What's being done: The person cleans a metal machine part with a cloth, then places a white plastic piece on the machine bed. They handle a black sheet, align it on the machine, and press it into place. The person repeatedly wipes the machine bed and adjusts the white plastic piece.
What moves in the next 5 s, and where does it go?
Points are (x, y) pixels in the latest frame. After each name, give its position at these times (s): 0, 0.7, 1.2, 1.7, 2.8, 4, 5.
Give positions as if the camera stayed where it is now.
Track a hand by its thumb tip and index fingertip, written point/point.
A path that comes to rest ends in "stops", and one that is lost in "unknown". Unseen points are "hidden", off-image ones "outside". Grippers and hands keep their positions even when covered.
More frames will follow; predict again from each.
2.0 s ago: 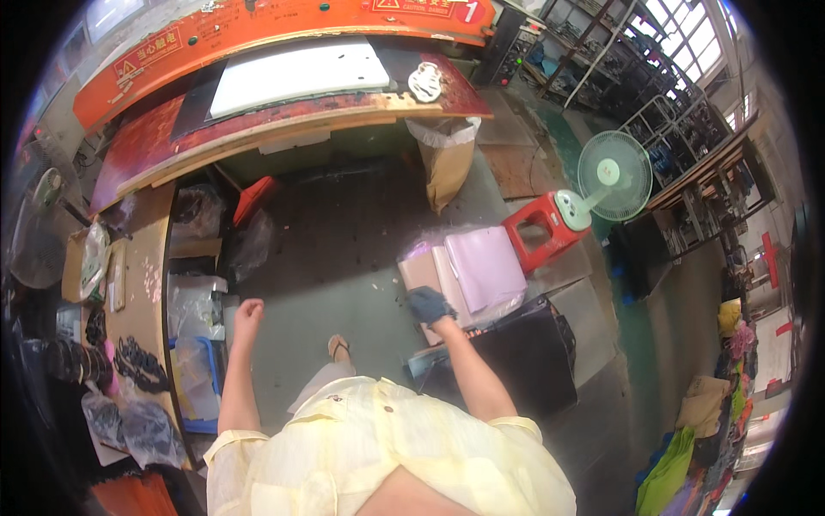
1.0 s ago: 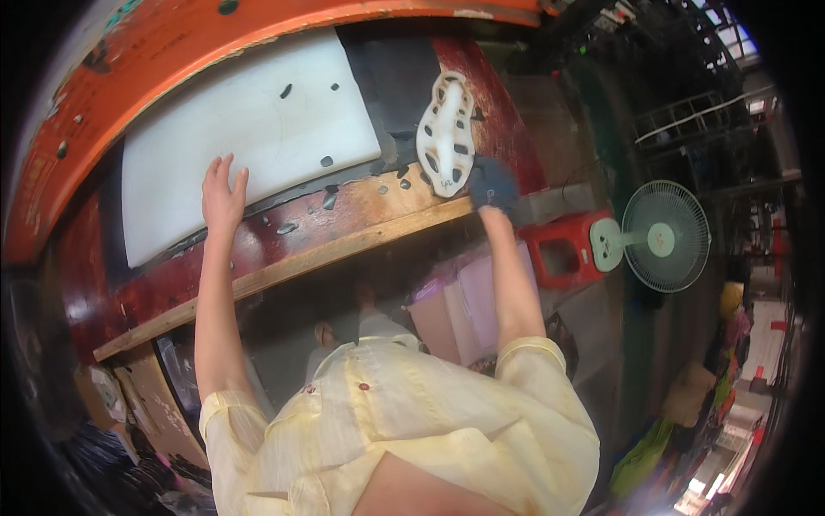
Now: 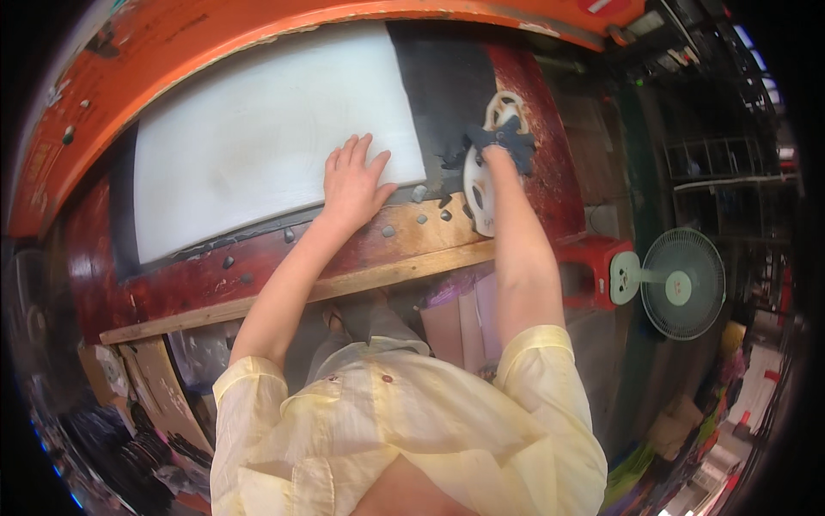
white-backed metal cutting die: (492, 165) (530, 158) (448, 170) (466, 201) (439, 211) (448, 204) (446, 202)
teal-handled scissors: hidden hidden hidden hidden hidden (464, 263) (415, 255)
left hand: (392, 186)/(393, 160) (313, 289)/(316, 282) (324, 296)/(326, 290) (384, 229)/(416, 229) (429, 224)/(445, 215) (391, 222)/(393, 217) (368, 219)/(376, 219)
right hand: (469, 134)/(517, 118) (561, 152)/(541, 124) (494, 122)/(472, 96) (516, 174)/(496, 139) unknown

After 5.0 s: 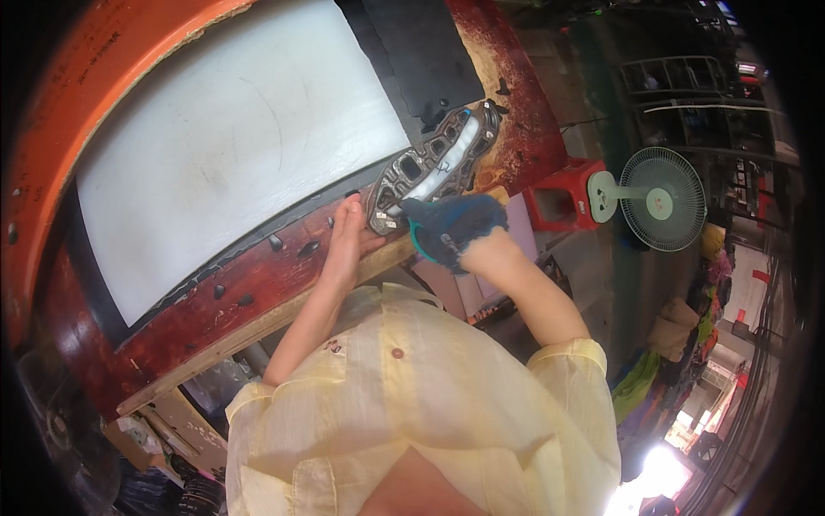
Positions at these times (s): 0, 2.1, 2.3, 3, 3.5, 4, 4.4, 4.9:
teal-handled scissors: (414, 228) (445, 260) (451, 252) (453, 209) (490, 174) (486, 162) (453, 180) (495, 150)
left hand: (353, 200)/(358, 196) (366, 209)/(364, 194) (363, 208)/(361, 193) (349, 204)/(362, 195) (358, 212)/(363, 200) stops
right hand: (428, 228)/(416, 208) (461, 263)/(449, 244) (465, 258)/(452, 235) (459, 210)/(449, 187) (494, 178)/(490, 158) (492, 160)/(486, 150) (466, 174)/(461, 165) (512, 148)/(505, 138)

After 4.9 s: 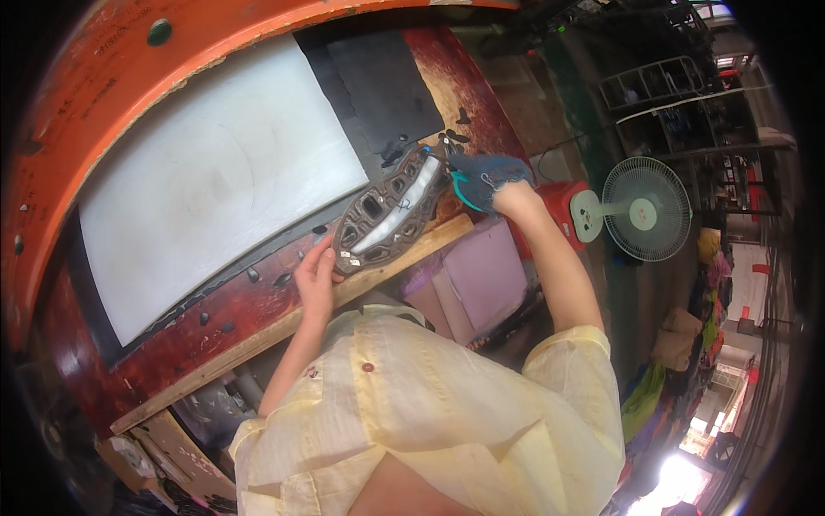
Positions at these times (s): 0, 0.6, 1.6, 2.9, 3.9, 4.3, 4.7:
teal-handled scissors: (456, 179) (495, 171) (489, 175) (459, 213) (461, 217) (469, 207) (479, 194)
right hand: (472, 175)/(465, 166) (494, 172)/(487, 158) (488, 178)/(485, 174) (473, 212)/(470, 209) (472, 217)/(470, 213) (450, 213)/(446, 208) (476, 197)/(474, 189)

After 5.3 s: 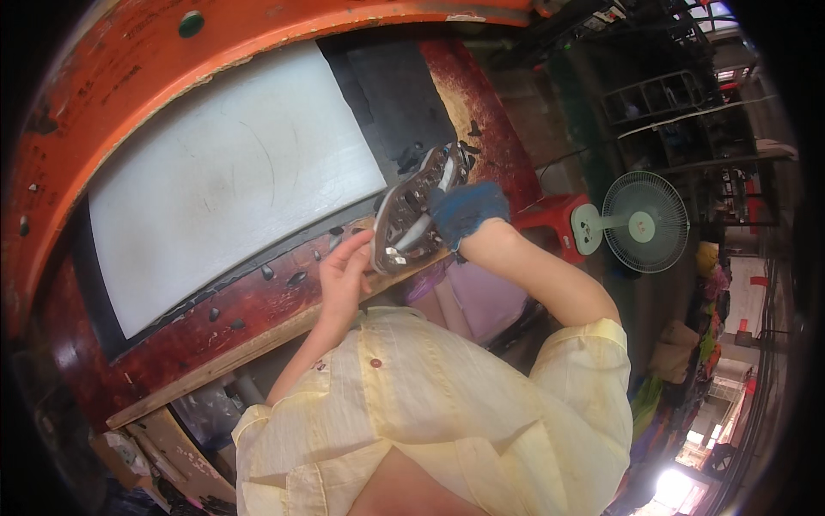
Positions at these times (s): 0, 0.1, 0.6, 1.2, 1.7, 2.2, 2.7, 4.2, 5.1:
white-backed metal cutting die: (416, 210) (421, 211) (419, 207) (424, 203) (435, 207) (467, 209) (358, 246) (201, 181) (169, 173)
teal-handled scissors: (440, 152) (425, 139) (298, 51) (247, 2) outside stops
left hand: (363, 249)/(370, 234) (369, 250)/(376, 237) (367, 248)/(372, 231) (367, 250)/(372, 228) (398, 252)/(400, 219) (428, 285)/(422, 235) (328, 340)/(346, 307) (245, 324)/(240, 316) (250, 327)/(246, 321)
right hand: (448, 212)/(448, 207) (457, 212)/(456, 208) (349, 63)/(329, 7) (398, 52)/(393, 38) (468, 213)/(444, 190) (486, 191)/(453, 173) (389, 195)/(350, 191) (150, 194)/(171, 145) (168, 238)/(173, 188)

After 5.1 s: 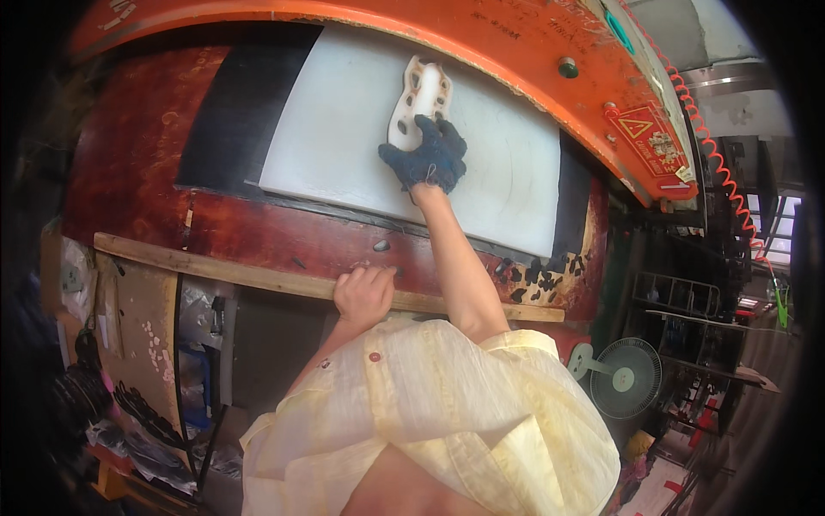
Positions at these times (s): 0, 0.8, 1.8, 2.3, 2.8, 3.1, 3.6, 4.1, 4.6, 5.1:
left hand: (388, 279)/(392, 272) (398, 222)/(395, 219) (449, 232)/(451, 220) (467, 229)/(470, 216) (471, 228)/(472, 216) (474, 228)/(475, 215) stops
right hand: (385, 153)/(422, 123) (483, 152)/(488, 148) (628, 275)/(627, 277) (652, 246)/(652, 245) (653, 248)/(649, 249) (655, 248)/(653, 250) (654, 250)/(650, 255) (638, 254)/(634, 256) (611, 256)/(610, 252) (641, 266)/(642, 259)

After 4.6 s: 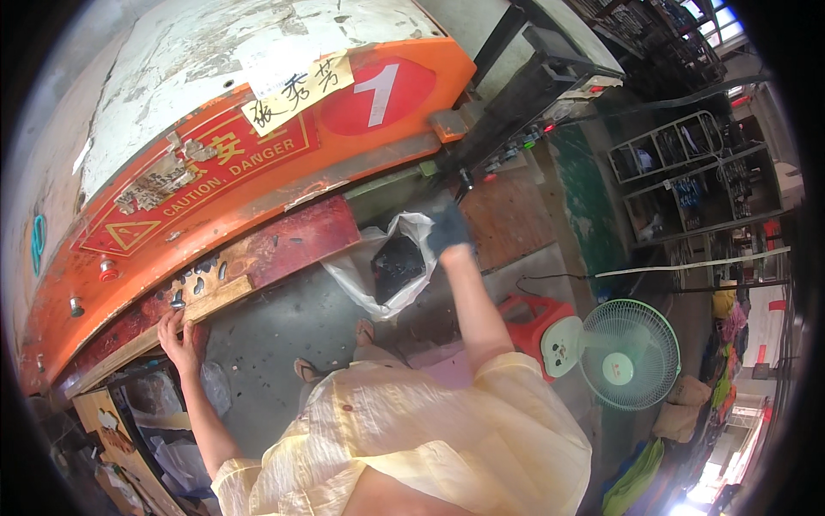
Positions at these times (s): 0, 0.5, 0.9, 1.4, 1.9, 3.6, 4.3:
black machine crank handle: (462, 186) (479, 181) (454, 193) (477, 181) (468, 188) (459, 191) (461, 184)
left hand: (188, 322)/(180, 313) (188, 322)/(179, 313) (187, 323)/(178, 313) (187, 321)/(182, 313) (332, 263)/(339, 256) (407, 243)/(418, 242) (495, 227)/(510, 220)
right hand: (432, 211)/(432, 206) (498, 188)/(497, 175) (460, 205)/(457, 208) (476, 196)/(472, 190) (448, 215)/(447, 207) (507, 181)/(509, 181) (449, 213)/(450, 204)

